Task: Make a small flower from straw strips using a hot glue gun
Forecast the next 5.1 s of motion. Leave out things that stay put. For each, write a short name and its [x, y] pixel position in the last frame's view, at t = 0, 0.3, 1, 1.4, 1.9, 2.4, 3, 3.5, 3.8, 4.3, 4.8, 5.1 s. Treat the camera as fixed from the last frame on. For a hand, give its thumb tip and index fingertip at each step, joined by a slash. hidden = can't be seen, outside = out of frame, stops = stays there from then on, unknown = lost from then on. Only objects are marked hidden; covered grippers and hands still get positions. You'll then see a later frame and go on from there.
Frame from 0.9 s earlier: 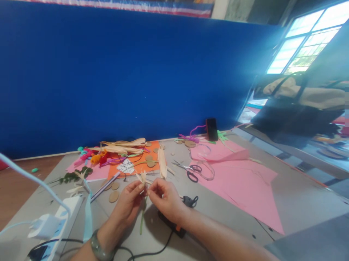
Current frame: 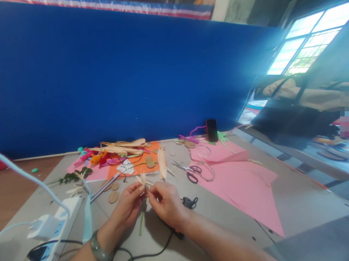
small straw flower: [143, 181] [143, 181] [143, 180] [143, 180] [146, 182] [152, 189] stops
left hand: [145, 186]/[143, 187] [145, 186]/[144, 187] [145, 185]/[145, 186] [144, 185]/[145, 187] [147, 189]/[149, 191] [153, 197]/[155, 199] [155, 200]/[156, 204] [154, 201]/[156, 204] [155, 199]/[155, 203] [153, 198]/[153, 201] stops
right hand: [151, 193]/[153, 199] [150, 193]/[152, 198] [150, 193]/[150, 198] [149, 192]/[150, 198] [154, 183]/[156, 186] [152, 193]/[155, 191] [154, 196]/[156, 194] [154, 195]/[156, 192] [156, 192]/[155, 184] [154, 189]/[155, 189] stops

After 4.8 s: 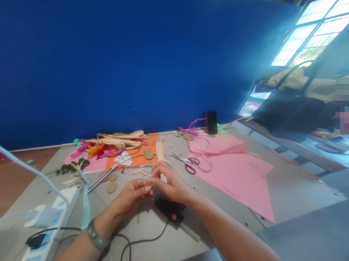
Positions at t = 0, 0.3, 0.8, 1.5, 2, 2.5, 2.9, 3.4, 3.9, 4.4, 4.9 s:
small straw flower: [151, 182] [150, 181] [142, 172] stops
left hand: [152, 188]/[151, 192] [151, 188]/[150, 192] [143, 179]/[142, 180] [144, 177]/[144, 178] [142, 176]/[141, 178] [142, 177]/[139, 182] stops
right hand: [153, 178]/[156, 181] [152, 177]/[155, 178] [142, 189]/[148, 189] [145, 182]/[150, 187] stops

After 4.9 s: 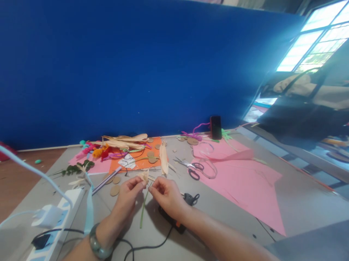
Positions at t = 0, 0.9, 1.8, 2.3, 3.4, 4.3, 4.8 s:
small straw flower: [145, 178] [145, 176] [146, 178] [152, 183] [154, 186] [157, 188] [142, 176]
left hand: [146, 182]/[144, 186] [147, 183]/[145, 185] [147, 185]/[146, 184] [152, 189]/[148, 191] [155, 191]/[152, 194] [157, 198]/[154, 200] [145, 181]/[143, 182]
right hand: [149, 187]/[154, 193] [149, 186]/[154, 190] [147, 192]/[154, 194] [159, 186]/[156, 184] [158, 185]/[159, 189] [158, 183]/[160, 186] [164, 168]/[163, 166]

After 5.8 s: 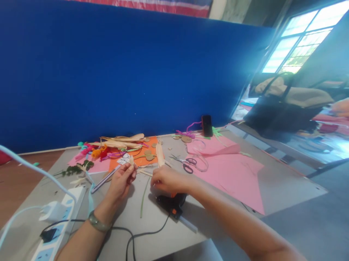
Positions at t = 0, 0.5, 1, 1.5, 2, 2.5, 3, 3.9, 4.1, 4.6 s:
small straw flower: [130, 161] [133, 164] [139, 167] [144, 170] [147, 172] stops
short straw strip: hidden [145, 173] [149, 172] [149, 178] [150, 172] hidden hidden hidden hidden hidden
left hand: [134, 166]/[134, 168] [136, 167]/[137, 170] [141, 171]/[140, 174] [146, 176]/[144, 177] [146, 176]/[142, 178] [146, 177]/[142, 177] [147, 176]/[143, 177] stops
right hand: [156, 184]/[152, 186] [152, 180]/[152, 183] [152, 167]/[155, 170] stops

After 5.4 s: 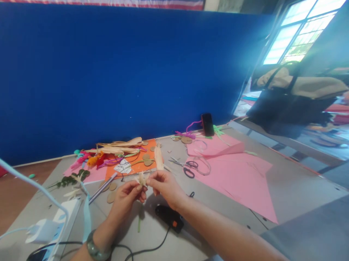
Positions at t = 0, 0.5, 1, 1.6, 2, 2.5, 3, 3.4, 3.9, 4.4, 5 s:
small straw flower: [142, 180] [142, 181] [142, 180] [136, 177] [139, 180] [140, 182] [141, 183] [141, 184] [141, 183] [141, 183] [136, 177]
left hand: [142, 185]/[143, 189] [142, 186]/[140, 186] [142, 187]/[139, 188] [139, 184]/[136, 186] [140, 188]/[137, 190] [140, 189]/[138, 192] [142, 192]/[140, 196] [141, 191]/[139, 195] [141, 190]/[139, 193] [142, 190]/[141, 193] [137, 184]/[135, 187]
right hand: [146, 180]/[150, 183] [145, 180]/[150, 184] [145, 180]/[149, 184] [151, 179]/[152, 178] [142, 185]/[143, 186] [143, 184]/[146, 186] [143, 185]/[148, 189] [143, 185]/[149, 188] [144, 185]/[148, 188] [145, 185]/[148, 189] [182, 207]/[174, 204]

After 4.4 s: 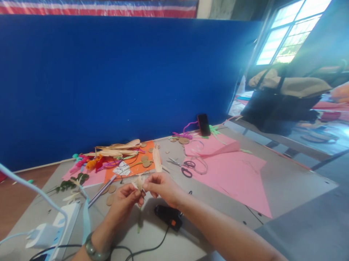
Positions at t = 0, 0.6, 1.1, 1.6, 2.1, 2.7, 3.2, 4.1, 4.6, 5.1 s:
small straw flower: [139, 184] [134, 178] [133, 177] [135, 177] stops
black hot glue gun: [169, 217] [168, 216] [165, 218] [152, 183] [153, 182] [151, 181] stops
left hand: [140, 190]/[139, 194] [136, 185]/[133, 188] [135, 183]/[133, 185] [134, 181]/[134, 184] [137, 180]/[138, 184] stops
right hand: [143, 186]/[146, 189] [180, 206]/[172, 204] [182, 209]/[174, 208] [152, 186]/[154, 185] [152, 186]/[153, 186] [151, 187]/[149, 185] [150, 187]/[146, 180] [150, 188]/[149, 185] stops

